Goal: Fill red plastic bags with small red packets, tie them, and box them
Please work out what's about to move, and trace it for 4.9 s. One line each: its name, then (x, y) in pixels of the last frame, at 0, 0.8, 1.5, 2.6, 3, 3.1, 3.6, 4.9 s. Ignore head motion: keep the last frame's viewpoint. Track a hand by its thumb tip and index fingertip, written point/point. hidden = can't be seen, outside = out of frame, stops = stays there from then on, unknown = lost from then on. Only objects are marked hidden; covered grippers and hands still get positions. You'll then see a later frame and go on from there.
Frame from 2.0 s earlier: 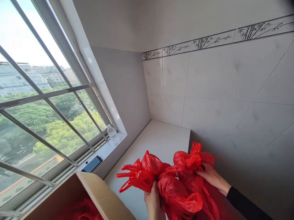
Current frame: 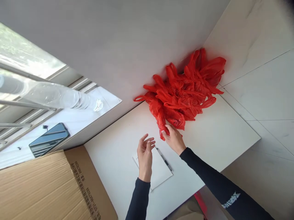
single red plastic bag with packets: (161, 121) (152, 182) outside (166, 217) (164, 217) (163, 218) (162, 217) outside
left hand: (150, 139)/(148, 135) (149, 189)/(148, 189) outside/(159, 217) outside/(158, 210) outside/(155, 217) outside/(152, 213) outside/(146, 216) outside
right hand: (163, 131)/(161, 126) (162, 172)/(158, 168) (176, 212)/(175, 213) (173, 204)/(173, 207) (172, 203)/(172, 203) (173, 203)/(172, 203) (174, 202)/(175, 201) outside

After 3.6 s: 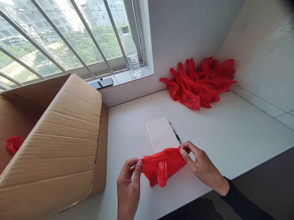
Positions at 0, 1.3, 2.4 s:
single red plastic bag with packets: (162, 165) (165, 180) (157, 183)
left hand: (143, 162)/(143, 162) (149, 191)/(141, 170) (142, 194)/(132, 202)
right hand: (180, 151)/(180, 155) (199, 216)/(189, 217) (179, 165)/(177, 168)

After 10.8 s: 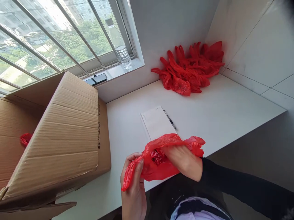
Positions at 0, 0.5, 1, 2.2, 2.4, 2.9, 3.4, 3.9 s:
single red plastic bag with packets: (158, 159) (161, 158) (166, 154) (147, 146) (152, 147) (148, 145) (146, 149) (152, 153)
left hand: (143, 159)/(141, 157) (147, 170)/(131, 152) (130, 169)/(131, 161) unknown
right hand: (168, 151)/(161, 155) (208, 152)/(200, 140) (211, 139)/(207, 137) (140, 147)/(133, 150) (148, 137)/(141, 137) (147, 127)/(138, 121) (146, 135)/(139, 133) (146, 136)/(140, 139)

